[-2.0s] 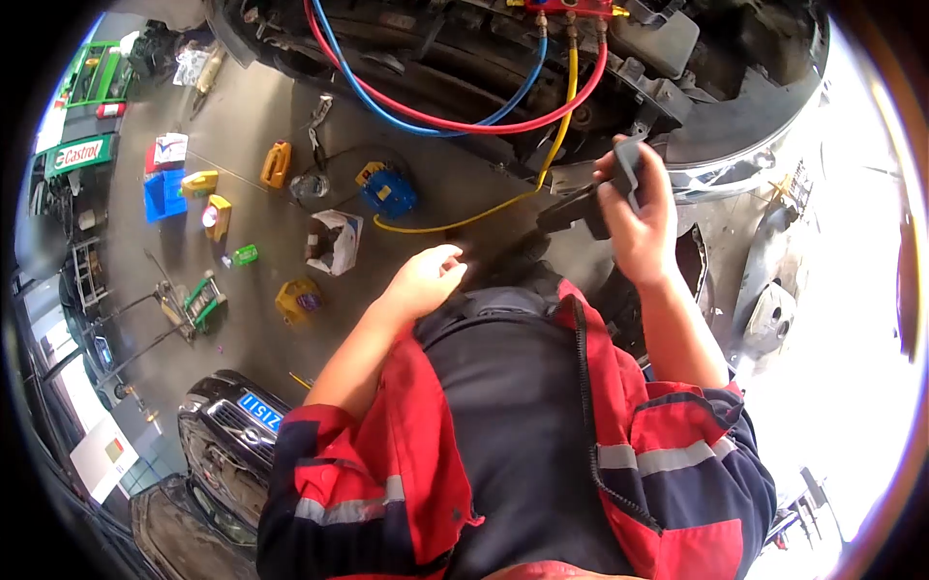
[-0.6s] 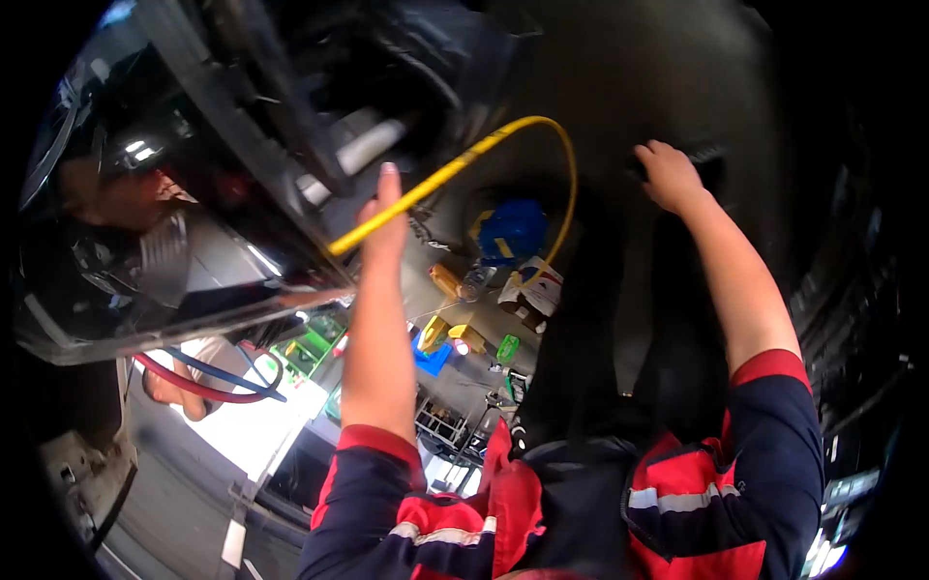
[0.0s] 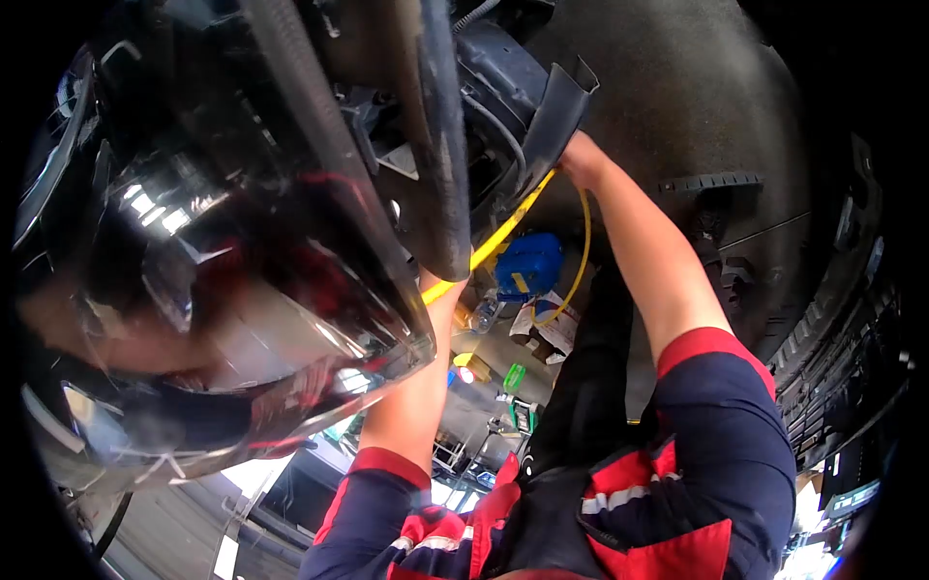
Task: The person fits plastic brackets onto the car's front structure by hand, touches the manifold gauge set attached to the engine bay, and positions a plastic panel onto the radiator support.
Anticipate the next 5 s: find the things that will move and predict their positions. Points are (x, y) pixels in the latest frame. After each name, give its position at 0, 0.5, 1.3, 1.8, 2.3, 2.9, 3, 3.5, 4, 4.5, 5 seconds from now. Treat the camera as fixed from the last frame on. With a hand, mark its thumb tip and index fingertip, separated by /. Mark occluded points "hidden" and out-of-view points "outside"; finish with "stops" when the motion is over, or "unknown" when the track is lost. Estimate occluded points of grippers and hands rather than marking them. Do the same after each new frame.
long black plastic bracket: (704, 183) (704, 183) (704, 183) (710, 150) (713, 256) outside outside outside (322, 552) (292, 545) (284, 525)
left hand: (452, 201)/(446, 192) (456, 207)/(448, 198) (463, 198)/(467, 223) (431, 212)/(435, 215) (465, 197)/(458, 203) (473, 467)/(471, 446) (459, 475)/(461, 455) (522, 495)/(530, 487) (462, 474)/(470, 466) (363, 489)/(355, 483) (345, 457)/(341, 456)
right hand: (535, 136)/(527, 140) (494, 163)/(499, 171) (609, 155)/(615, 157) (687, 161)/(688, 156) (693, 222)/(691, 217) (611, 467)/(611, 450) (524, 519)/(526, 505) (415, 535)/(404, 528) (338, 527)/(333, 522) (287, 515)/(285, 504) (297, 520)/(293, 493)

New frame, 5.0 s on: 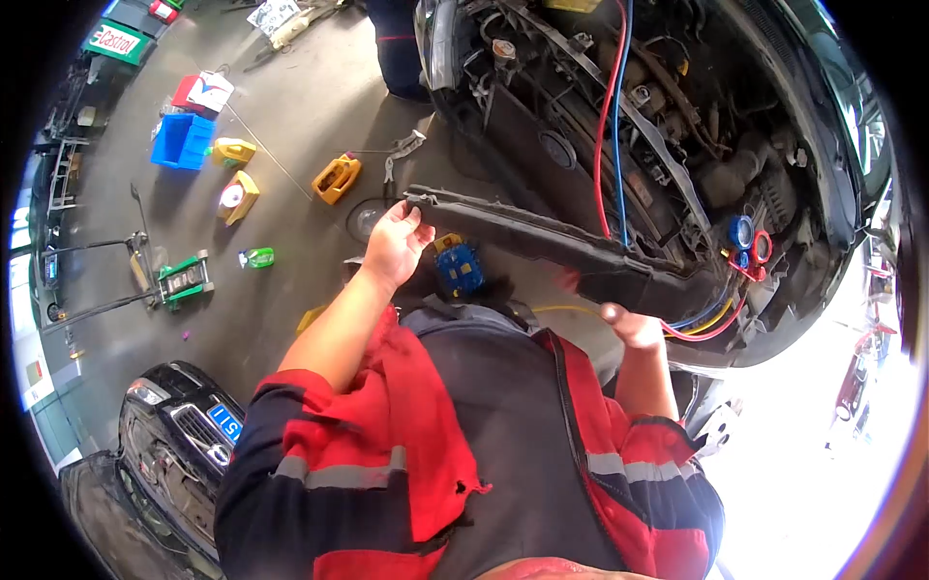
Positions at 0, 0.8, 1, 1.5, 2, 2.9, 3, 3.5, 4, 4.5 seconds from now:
long black plastic bracket: (566, 252) (521, 136) (505, 127) (489, 102) (480, 100) (480, 101) (481, 101) (482, 96) stops
left hand: (416, 209)/(422, 204) (458, 125)/(460, 128) (453, 148)/(455, 151) (449, 152)/(453, 153) (445, 147)/(451, 149) (467, 114)/(465, 104) stops
right hand: (601, 310)/(586, 262) (501, 119)/(536, 120) (492, 114)/(518, 114) (482, 94)/(494, 97) (478, 95)/(489, 96) (487, 85)/(491, 93) (486, 85)/(491, 93) (482, 78)/(492, 89) (477, 75)/(490, 85) (475, 76)/(491, 84)

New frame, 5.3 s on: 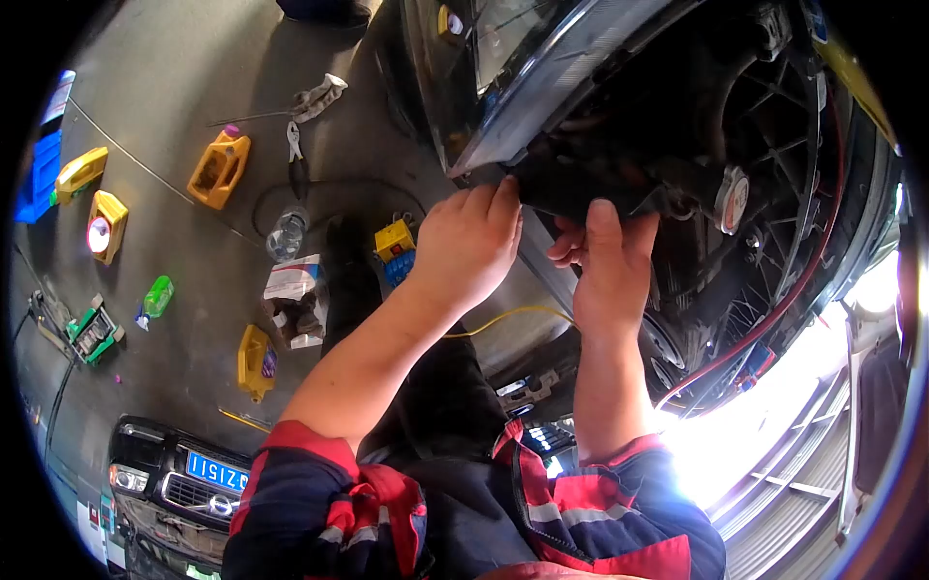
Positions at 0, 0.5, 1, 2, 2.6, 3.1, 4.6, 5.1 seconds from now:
long black plastic bracket: (575, 188) (578, 185) (567, 178) (531, 190) (567, 186) (567, 186) hidden hidden
left hand: (511, 210)/(512, 181) (505, 200)/(504, 183) (511, 199)/(500, 195) (491, 217)/(467, 190) (367, 455)/(355, 447) (437, 475)/(423, 455) (503, 497)/(506, 485) (511, 475)/(512, 461)
right hand: (601, 200)/(610, 184) (639, 215)/(610, 183) (687, 335)/(628, 298) (531, 428)/(531, 413) (575, 400)/(573, 400) (507, 456)/(501, 453) (395, 514)/(389, 510) (449, 518)/(443, 515)

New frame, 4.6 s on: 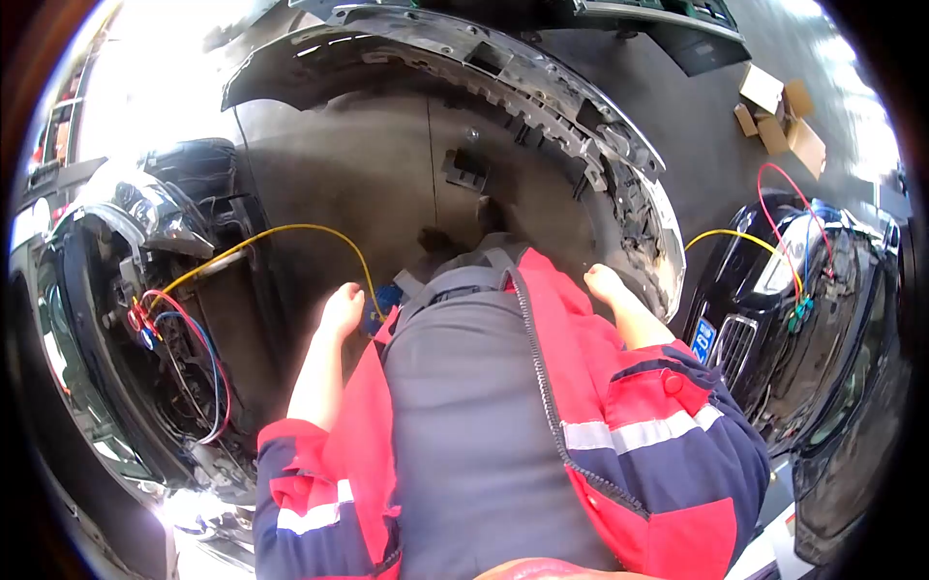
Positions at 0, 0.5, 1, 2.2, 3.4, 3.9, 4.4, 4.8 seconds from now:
dark grey plastic panel: (466, 170) (466, 170) (466, 170) (398, 216) (291, 306) (299, 324) (330, 339) (367, 331)
left hand: (363, 292)/(357, 287) (343, 296)/(341, 291) (445, 289)/(438, 304) (395, 294)/(407, 296) (264, 342)/(265, 338) (262, 363)/(266, 360) (298, 363)/(304, 366) (319, 357)/(327, 357)
right hand: (585, 274)/(588, 276) (533, 217)/(540, 218) (492, 156)/(498, 155) (368, 214)/(370, 209) (190, 270)/(189, 263) (155, 292)/(157, 287) (153, 312)/(154, 311) (154, 310)/(155, 310)

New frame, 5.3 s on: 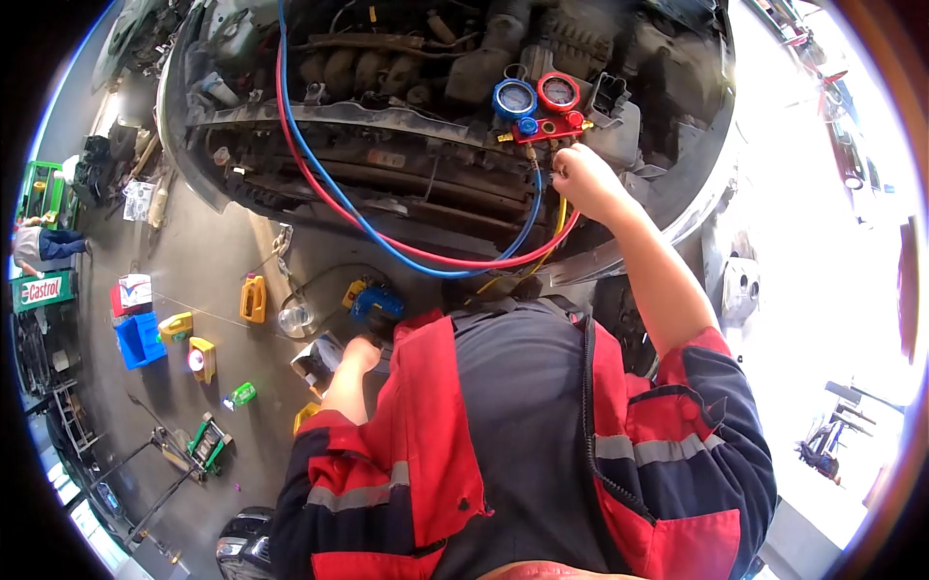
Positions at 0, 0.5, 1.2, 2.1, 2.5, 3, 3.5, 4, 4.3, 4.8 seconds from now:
dark grey plastic panel: (380, 357) hidden hidden hidden (384, 400) (426, 423) (401, 438) (368, 449) (369, 440) (370, 420)
small dark fasteners: hidden hidden hidden (433, 181) (417, 196) (427, 254) (385, 304) (337, 356) (403, 291) (503, 221)
left hand: (379, 346)/(374, 344) (383, 341)/(378, 338) (374, 364)/(370, 359) (370, 366)/(360, 358) (399, 411)/(388, 411) (438, 440)/(426, 440) (407, 450)/(396, 446) (376, 460)/(367, 456) (378, 452)/(372, 454) (380, 436)/(369, 434)
right hand: (564, 176)/(563, 173) (512, 172)/(514, 170) (511, 167)/(511, 166) (443, 170)/(433, 174) (429, 178)/(420, 187) (435, 234)/(424, 244) (382, 286)/(374, 300) (346, 338)/(340, 349) (414, 280)/(402, 283) (498, 215)/(495, 190)

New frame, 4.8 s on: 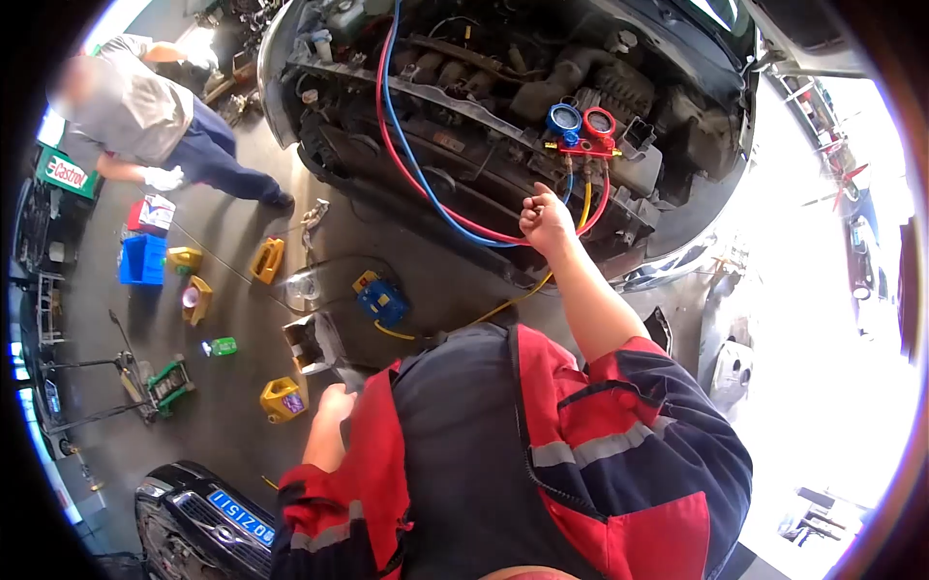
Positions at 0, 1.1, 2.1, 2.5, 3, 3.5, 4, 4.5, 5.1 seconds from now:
dark grey plastic panel: (353, 378) (417, 319) (500, 227) (534, 209) (535, 207) (534, 207) (533, 211) (537, 207) (538, 200)
left hand: (358, 397)/(346, 393) (411, 329)/(395, 326) (455, 243)/(462, 236) (494, 216)/(502, 207) (495, 209)/(502, 204) (497, 212)/(502, 207) (493, 215)/(497, 213) (500, 210)/(500, 212) (504, 201)/(505, 201)
right hand: (533, 199)/(534, 183) (596, 229)/(597, 236) (620, 173)/(608, 185) (617, 181)/(602, 191) (606, 200)/(593, 209) (602, 208)/(589, 221) (591, 218)/(590, 235) stops

